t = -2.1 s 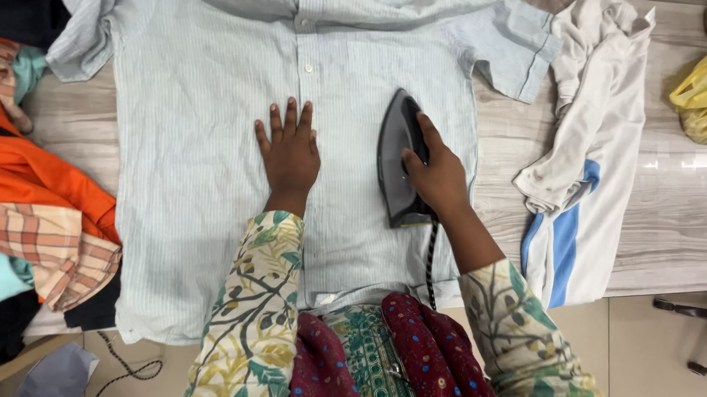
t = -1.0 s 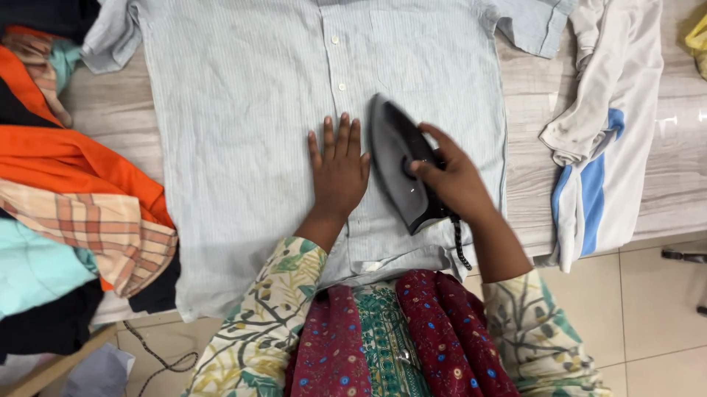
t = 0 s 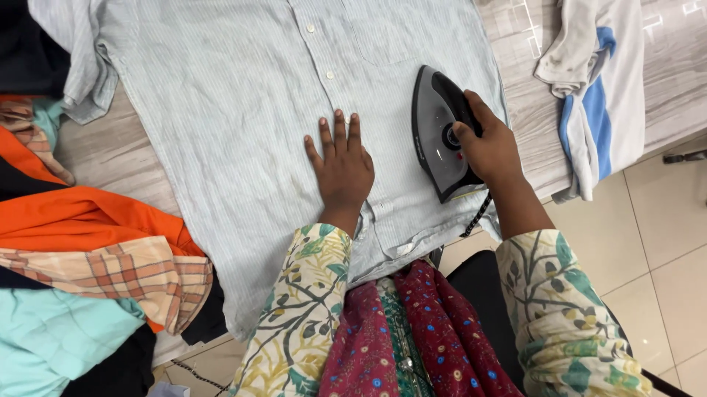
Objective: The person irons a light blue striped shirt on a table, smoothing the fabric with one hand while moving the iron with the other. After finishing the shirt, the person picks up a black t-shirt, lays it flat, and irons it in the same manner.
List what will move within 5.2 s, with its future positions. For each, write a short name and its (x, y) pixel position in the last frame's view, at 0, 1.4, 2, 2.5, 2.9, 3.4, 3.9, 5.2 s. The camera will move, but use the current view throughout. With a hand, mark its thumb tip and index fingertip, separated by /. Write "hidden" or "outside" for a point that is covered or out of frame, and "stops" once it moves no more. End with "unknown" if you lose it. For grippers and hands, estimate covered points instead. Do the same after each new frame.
black and grey iron: (446, 135) (508, 113) (530, 115) (557, 124) (557, 151) (405, 182) (428, 179) (568, 119)
left hand: (361, 150)/(352, 116) (358, 148)/(351, 119) (355, 148)/(348, 119) (353, 148)/(344, 119) (391, 188)/(361, 139) (381, 213)/(353, 148) (387, 226)/(356, 151) (386, 228)/(353, 159)
right hand: (457, 126)/(471, 89) (509, 111)/(521, 76) (529, 113)/(538, 79) (560, 116)/(573, 86) (546, 156)/(565, 109) (411, 192)/(421, 150) (428, 191)/(431, 148) (567, 117)/(578, 81)

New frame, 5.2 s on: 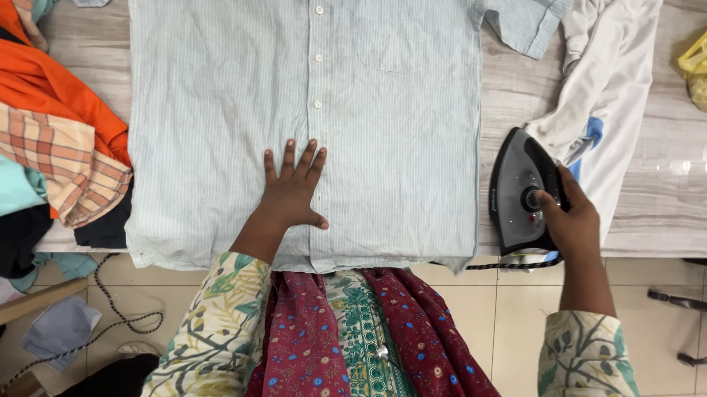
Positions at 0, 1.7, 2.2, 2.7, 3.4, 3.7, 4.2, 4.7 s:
black and grey iron: (526, 193) hidden (455, 119) (455, 119) (496, 169) (477, 185) (281, 121) (270, 93)
light blue striped shirt: (314, 97) (305, 54) (297, 56) stops
left hand: (326, 231)/(321, 151) outside outside (283, 62)/(273, 30) (307, 190)/(301, 173) (299, 177)/(290, 150) (295, 173)/(288, 90) (290, 167)/(288, 83)
right hand: (535, 193)/(561, 164) (433, 8)/outside (391, 62)/(417, 33) (327, 210)/(351, 171) (512, 201)/(548, 177) (497, 203)/(519, 189) (317, 166)/(341, 125) (316, 150)/(342, 118)

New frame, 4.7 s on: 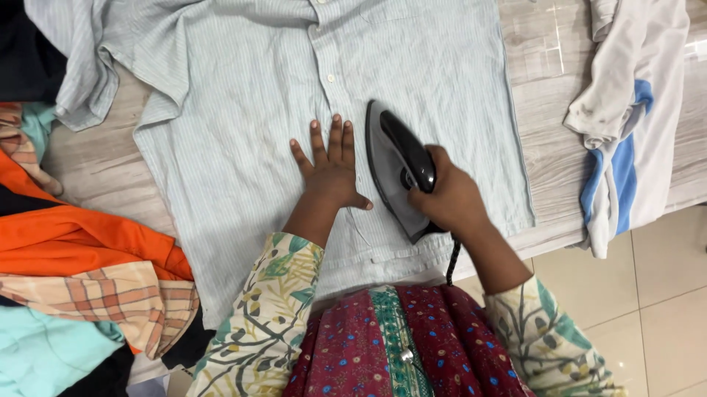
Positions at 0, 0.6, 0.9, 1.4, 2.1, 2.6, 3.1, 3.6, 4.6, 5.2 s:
black and grey iron: (402, 171) (475, 154) (524, 154) (552, 157) (516, 223) (453, 239) (570, 214) (591, 209) (588, 241) (220, 352)
left hand: (371, 210)/(344, 122) (370, 208)/(343, 120) (373, 209)/(347, 120) (376, 207)/(352, 122) (394, 242)/(373, 169) (394, 253)/(369, 168) (399, 252)/(372, 170) (400, 251)/(371, 171) (406, 249)/(367, 209) (193, 279)/(172, 250)
right hand: (414, 194)/(427, 150) (481, 173)/(499, 134) (520, 165)/(538, 132) (546, 161)/(561, 136) (497, 224)/(517, 175) (444, 237)/(455, 177) (546, 217)/(567, 165) (563, 210)/(580, 158) (598, 212)/(616, 183) (284, 303)/(301, 232)

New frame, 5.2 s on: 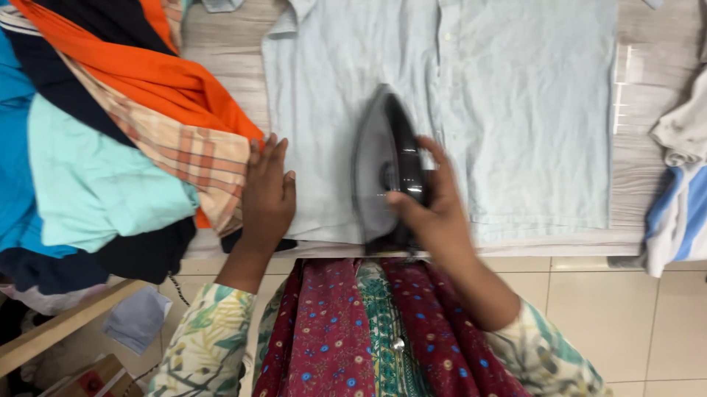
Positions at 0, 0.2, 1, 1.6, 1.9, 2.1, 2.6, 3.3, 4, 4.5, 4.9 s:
black and grey iron: (389, 174) (294, 173) (364, 152) (384, 167) (295, 103) (290, 93) (380, 85) (444, 165) (545, 139) stops
light blue striped shirt: (444, 50) (444, 50) (444, 50) (444, 50) (444, 50) (444, 50) (444, 50) (444, 50) (441, 60) (444, 81) (445, 116)
left hand: (290, 176)/(284, 142) (278, 178)/(275, 143) (271, 180)/(274, 149) (273, 184)/(272, 153) (288, 114)/(277, 80) (284, 103)/(272, 68) (282, 103)/(269, 69) (282, 115)/(268, 82) (308, 127)/(276, 93) (329, 172)/(302, 138) (339, 212)/(313, 181)
right hand: (390, 200)/(422, 142) (314, 200)/(338, 142) (390, 184)/(416, 134) (407, 197)/(433, 145) (334, 156)/(351, 93) (321, 137)/(333, 78) (407, 107)/(435, 57) (461, 186)/(487, 132) (441, 146)/(453, 106) (410, 184)/(425, 142) (419, 218)/(433, 177)

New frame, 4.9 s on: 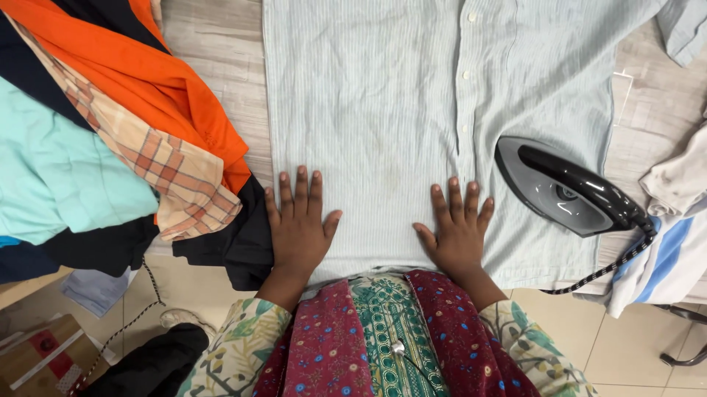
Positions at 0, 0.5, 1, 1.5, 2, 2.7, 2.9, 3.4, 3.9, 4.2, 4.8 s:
black and grey iron: (566, 190) (588, 194) (620, 155) (351, 123) (274, 24) outside outside outside (443, 14) (451, 42) (490, 159)
light blue striped shirt: (457, 127) (467, 80) (467, 80) (467, 80) (467, 80) (467, 80) (467, 80) (467, 80) (467, 80) (472, 100) (493, 175)
left hand: (338, 210)/(315, 175) (376, 216)/(356, 170) (444, 232)/(457, 185) (300, 99)/(281, 65) (302, 94)/(284, 53) (309, 29)/outside (311, 31)/outside (310, 30)/outside (313, 36)/outside (366, 121)/(347, 76) (390, 207)/(377, 160)
right hand: (416, 226)/(436, 187) (562, 200)/(597, 159) (593, 179)/(610, 166) (361, 152)/(374, 135) (333, 82)/(358, 49) (434, 33)/(461, 32) (449, 14)/(471, 24) (460, 14)/(484, 28) (457, 39)/(482, 52) (463, 49)/(490, 54) (490, 152)/(517, 144)

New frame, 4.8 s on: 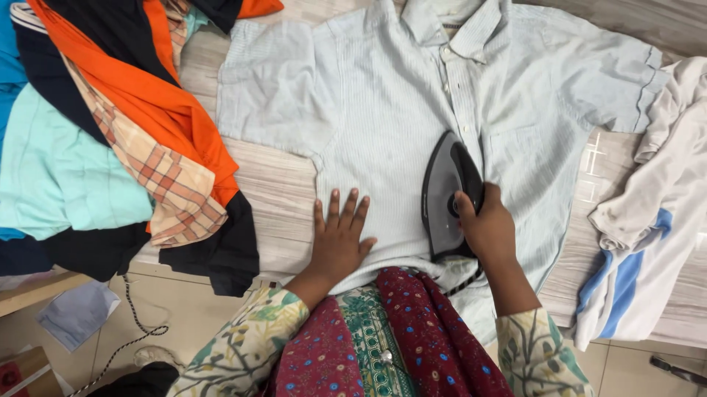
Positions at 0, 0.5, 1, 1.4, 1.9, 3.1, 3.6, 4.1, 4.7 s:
black and grey iron: (452, 198) (434, 198) (316, 153) (364, 103) (312, 93) (379, 115) (396, 146) (352, 95) (397, 80)
light blue striped shirt: (464, 215) (460, 190) stops
left hand: (375, 240)/(365, 198) (323, 163)/(290, 126) (297, 167)/(261, 125) (286, 164)/(244, 120) (261, 106)/(240, 69) (222, 79)/(202, 51) (335, 105)/(324, 66) (307, 92)/(302, 58) (325, 82)/(305, 52)
right hand: (459, 195)/(481, 189) (429, 214)/(453, 176) (334, 177)/(338, 125) (371, 111)/(384, 75) (317, 110)/(336, 69) (380, 129)/(404, 89) (396, 158)/(423, 118) (359, 107)/(376, 60) (400, 82)/(426, 47)

